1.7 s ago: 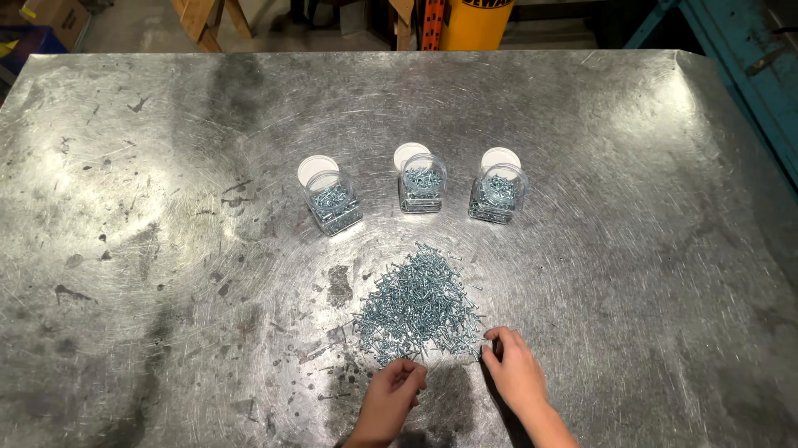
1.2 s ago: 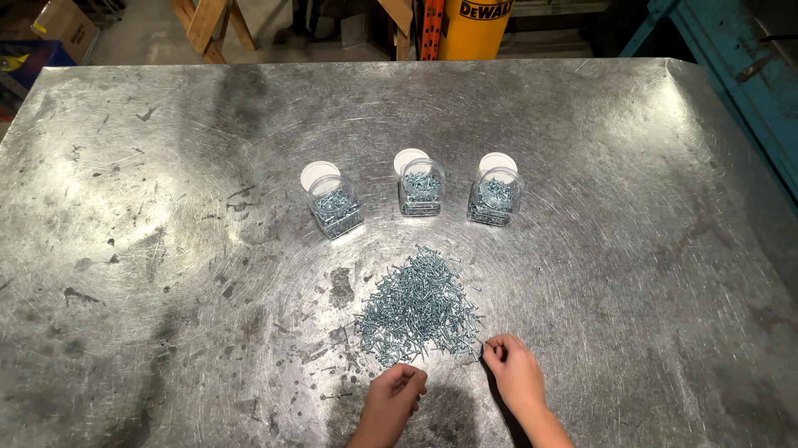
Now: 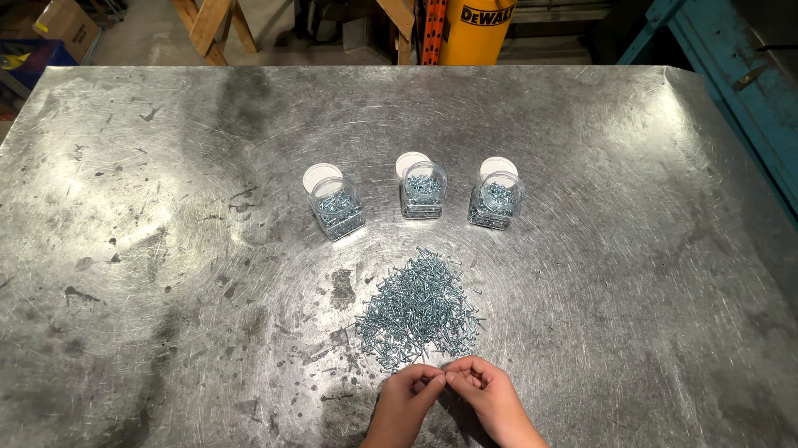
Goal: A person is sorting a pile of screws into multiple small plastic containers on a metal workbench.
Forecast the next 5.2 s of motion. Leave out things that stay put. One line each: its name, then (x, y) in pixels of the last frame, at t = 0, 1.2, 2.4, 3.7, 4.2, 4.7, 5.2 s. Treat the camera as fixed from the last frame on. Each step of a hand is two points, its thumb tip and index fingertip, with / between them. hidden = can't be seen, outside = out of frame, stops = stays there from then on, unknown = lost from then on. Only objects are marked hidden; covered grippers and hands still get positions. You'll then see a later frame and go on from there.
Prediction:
small silver screw: (444, 372) (464, 351) hidden hidden hidden hidden hidden
small silver screw: hidden hidden hidden (443, 377) (438, 375) (436, 371) (334, 232)
left hand: (443, 380)/(444, 383) (437, 369)/(437, 358) (421, 366)/(424, 364) (440, 372)/(441, 378) (434, 369)/(434, 378) (437, 378)/(432, 383) (334, 230)/(332, 229)
right hand: (448, 374)/(445, 377) (465, 352)/(463, 356) (486, 327)/(484, 322) (446, 383)/(450, 384) (444, 375)/(445, 386) (442, 367)/(437, 376) (450, 360)/(444, 364)

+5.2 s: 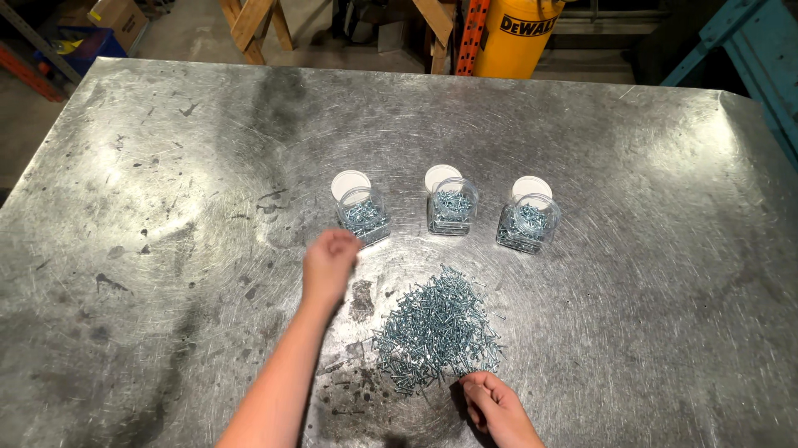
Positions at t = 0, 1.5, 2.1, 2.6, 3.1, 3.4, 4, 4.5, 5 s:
small silver screw: hidden hidden (385, 353) (430, 370) (447, 382) (449, 384) (435, 336) (451, 200) hidden
left hand: (359, 243)/(357, 241) (375, 363)/(377, 362) (365, 371)/(382, 364) (433, 379)/(432, 367) (446, 386)/(443, 380) (445, 386)/(443, 382) (439, 335)/(436, 338) (445, 203)/(450, 207) (415, 237)/(422, 225)
right hand: (467, 386)/(459, 390) (463, 407)/(459, 408) (464, 407)/(461, 405) (455, 399)/(448, 397) (454, 386)/(448, 400) (453, 387)/(449, 399) (462, 383)/(455, 375) (469, 381)/(463, 373) (473, 382)/(467, 376)

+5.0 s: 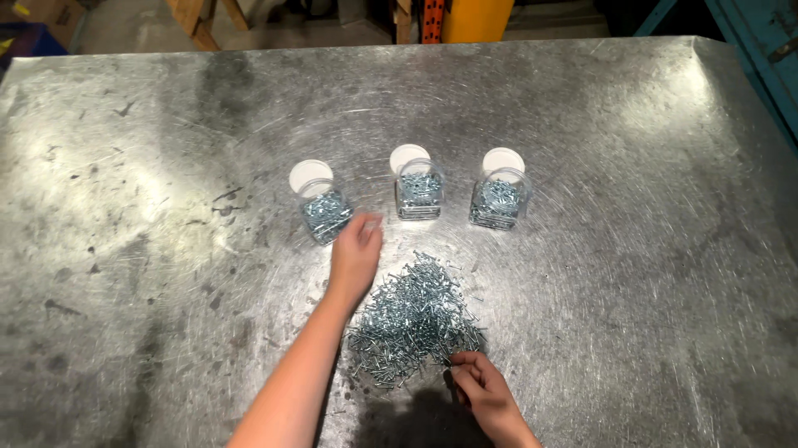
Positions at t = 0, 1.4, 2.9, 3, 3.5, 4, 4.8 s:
small silver screw: hidden (413, 382) (503, 192) (506, 195) hidden hidden hidden
small silver screw: hidden hidden hidden hidden hidden (446, 326) (426, 382)
left hand: (377, 229)/(385, 215) (414, 388)/(418, 391) (503, 194)/(500, 195) (507, 194)/(503, 200) (414, 261)/(417, 265) (379, 400)/(382, 392) (421, 395)/(424, 385)
right hand: (454, 370)/(449, 364) (438, 405)/(430, 399) (427, 393)/(425, 391) (430, 392)/(428, 391) (458, 386)/(454, 377) (443, 333)/(449, 326) (435, 384)/(434, 392)

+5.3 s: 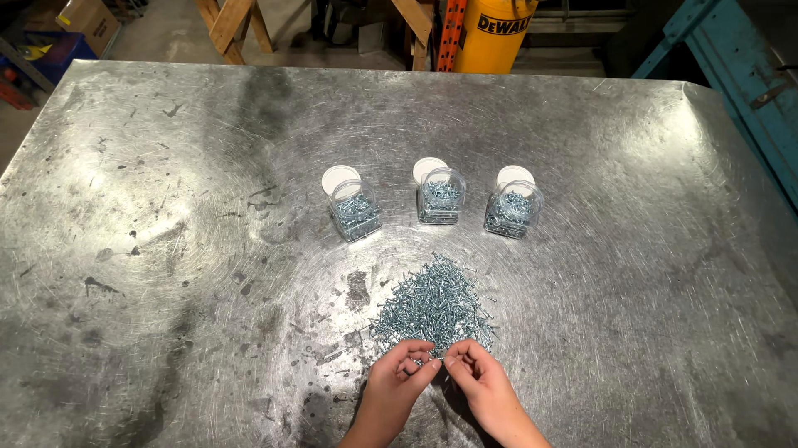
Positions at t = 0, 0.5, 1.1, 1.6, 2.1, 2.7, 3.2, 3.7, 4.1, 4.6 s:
small silver screw: (441, 360) (440, 358) (391, 295) (352, 199) hidden hidden hidden hidden hidden hidden
small silver screw: hidden hidden hidden hidden hidden hidden (381, 349) (435, 356) (442, 360) (442, 364)
left hand: (436, 365)/(435, 351) (436, 363)/(438, 357) (389, 297)/(391, 295) (353, 200)/(355, 207) (349, 205)/(348, 202) (376, 353)/(376, 358) (373, 362)/(382, 352) (429, 362)/(431, 362) (437, 361)/(435, 362) (438, 368)/(438, 370)
right hand: (447, 360)/(446, 364) (447, 360)/(447, 368) (453, 352)/(444, 352) (456, 350)/(449, 354) (458, 352)/(449, 357) (457, 357)/(448, 362) (463, 358)/(456, 366) (452, 364)/(439, 361) stops

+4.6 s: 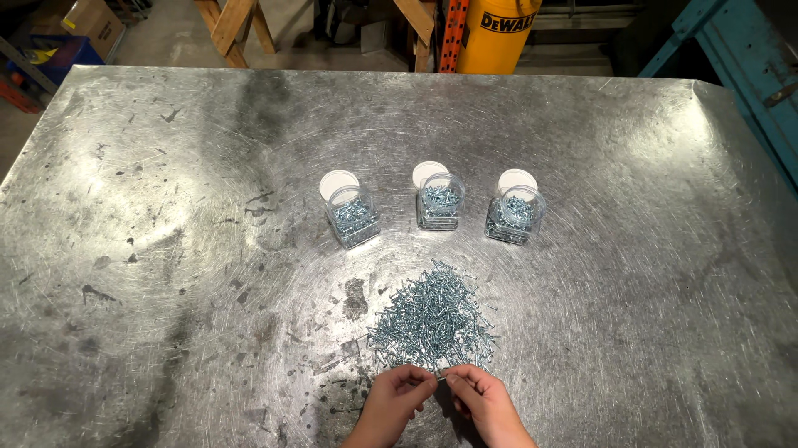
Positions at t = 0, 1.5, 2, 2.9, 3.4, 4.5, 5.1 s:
small silver screw: (440, 378) (433, 204) hidden hidden hidden hidden hidden
small silver screw: hidden hidden hidden (439, 354) (436, 376) (435, 378) (508, 296)
left hand: (436, 383)/(435, 385) (432, 199)/(432, 206) (396, 279)/(401, 290) (394, 363)/(395, 378) (422, 373)/(426, 378) (431, 374)/(432, 375) (422, 371)/(423, 372)
right hand: (449, 380)/(441, 379) (459, 368)/(450, 370) (451, 382)/(447, 380) (443, 358)/(446, 364) (438, 381)/(439, 385) (439, 383)/(438, 383) (508, 296)/(503, 304)

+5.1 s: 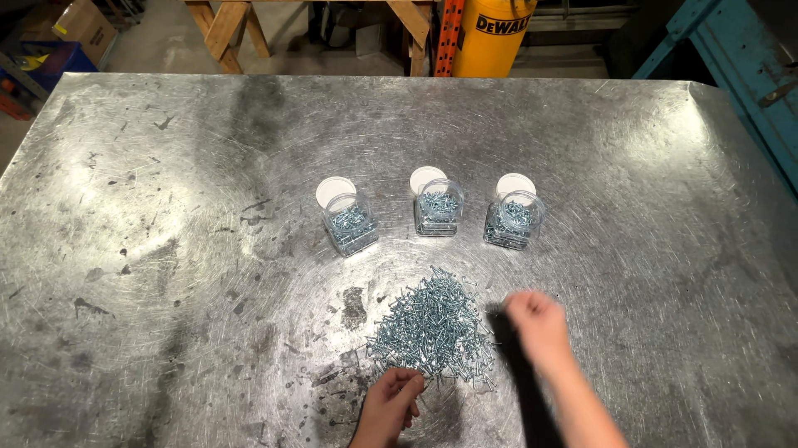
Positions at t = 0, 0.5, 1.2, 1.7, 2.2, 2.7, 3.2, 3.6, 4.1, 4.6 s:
small silver screw: (507, 304) (528, 226) hidden hidden hidden hidden hidden hidden hidden hidden
small silver screw: hidden hidden hidden (468, 378) (447, 400) (442, 400) (448, 399) (450, 396) (519, 310) (528, 223)
left hand: (422, 382)/(423, 382) (418, 381)/(419, 386) (418, 390)/(421, 394) (421, 394)/(425, 402) (441, 395)/(441, 389) (437, 393)/(438, 401) (443, 395)/(441, 397) (444, 393)/(443, 394) (426, 380)/(427, 374) (424, 384)/(427, 386)
right hand: (507, 304)/(502, 312) (531, 227)/(530, 229) (476, 378)/(487, 381) (469, 380)/(475, 391) (449, 404)/(454, 412) (447, 402)/(444, 407) (452, 396)/(454, 409) (456, 395)/(456, 408) (522, 309)/(512, 313) (533, 224)/(531, 231)

